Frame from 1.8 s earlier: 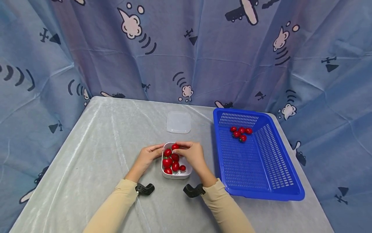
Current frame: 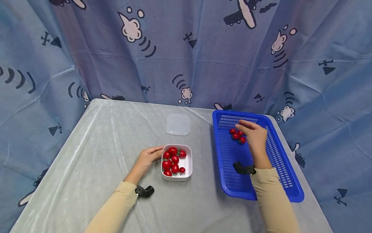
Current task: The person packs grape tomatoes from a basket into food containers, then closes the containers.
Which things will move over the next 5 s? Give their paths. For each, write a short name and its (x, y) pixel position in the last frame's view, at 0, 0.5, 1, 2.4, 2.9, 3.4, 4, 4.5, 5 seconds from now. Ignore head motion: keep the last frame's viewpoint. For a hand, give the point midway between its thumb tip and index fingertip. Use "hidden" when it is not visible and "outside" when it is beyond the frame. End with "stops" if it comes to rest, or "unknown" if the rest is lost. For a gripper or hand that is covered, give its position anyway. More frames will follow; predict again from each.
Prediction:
red grape tomato: (242, 140) (242, 140) (243, 139) (214, 125) (196, 132) (181, 141) (172, 151) (168, 154) (169, 156)
right hand: (245, 121) (254, 130) (251, 136) (222, 122) (203, 129) (187, 139) (176, 150) (174, 154) (207, 118)

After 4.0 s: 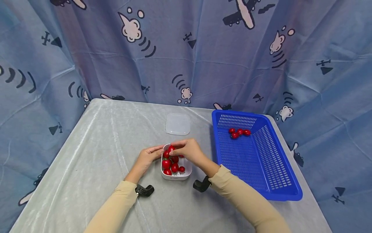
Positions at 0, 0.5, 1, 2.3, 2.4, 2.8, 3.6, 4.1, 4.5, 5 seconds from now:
red grape tomato: (234, 136) (234, 136) (234, 136) (234, 136) (235, 136) (235, 135) (233, 123) (223, 123) (208, 124) (192, 132)
right hand: (176, 149) (174, 153) (207, 117) (244, 130) (243, 131) (240, 133) (238, 121) (228, 120) (214, 122) (197, 131)

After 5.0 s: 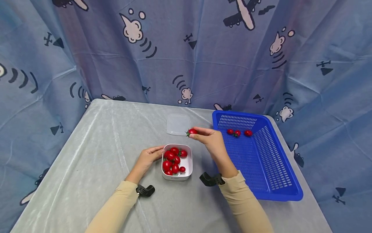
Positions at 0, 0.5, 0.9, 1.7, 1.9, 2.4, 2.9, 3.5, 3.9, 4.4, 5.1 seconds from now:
red grape tomato: (192, 132) (180, 148) (177, 159) (176, 161) stops
red grape tomato: (237, 133) (237, 133) (237, 133) (237, 133) (237, 133) (237, 133) (237, 133) (237, 133) (238, 132) (239, 125) (225, 123)
right hand: (198, 131) (185, 147) (181, 159) (180, 157) (191, 143) (238, 115) (246, 124) (245, 130) (244, 132) (246, 124) (232, 121)

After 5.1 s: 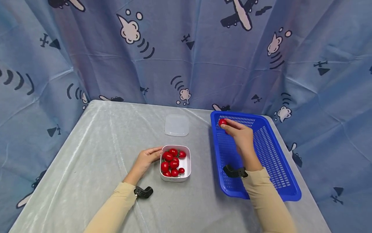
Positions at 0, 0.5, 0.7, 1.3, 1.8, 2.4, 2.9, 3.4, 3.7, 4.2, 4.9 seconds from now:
red grape tomato: (223, 123) (202, 131) (194, 135) (182, 144) (178, 153) (176, 155) (183, 162) stops
right hand: (230, 121) (210, 129) (202, 133) (189, 143) (184, 152) (182, 154) (192, 137) (233, 117) (239, 120) (240, 128) (236, 131)

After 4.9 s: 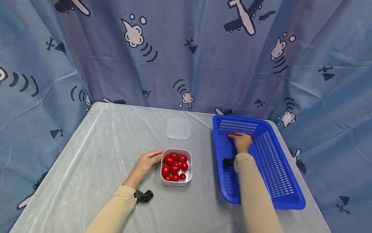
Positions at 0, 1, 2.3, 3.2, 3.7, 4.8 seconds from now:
red grape tomato: (230, 136) (224, 123) (182, 154) (180, 161) stops
right hand: (238, 135) (233, 121) (187, 154) (240, 121) (258, 128) (254, 136)

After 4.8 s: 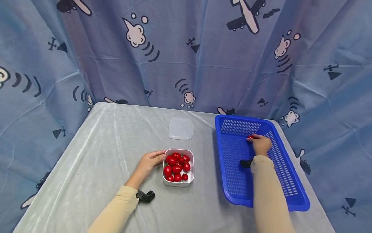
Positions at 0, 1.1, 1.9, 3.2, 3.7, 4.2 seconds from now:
red grape tomato: (251, 138) (193, 149) (186, 167) (184, 175) stops
left hand: (173, 154) (173, 153) (173, 153) (177, 127) (175, 128) (173, 126)
right hand: (256, 136) (197, 149) (189, 167) (200, 130) stops

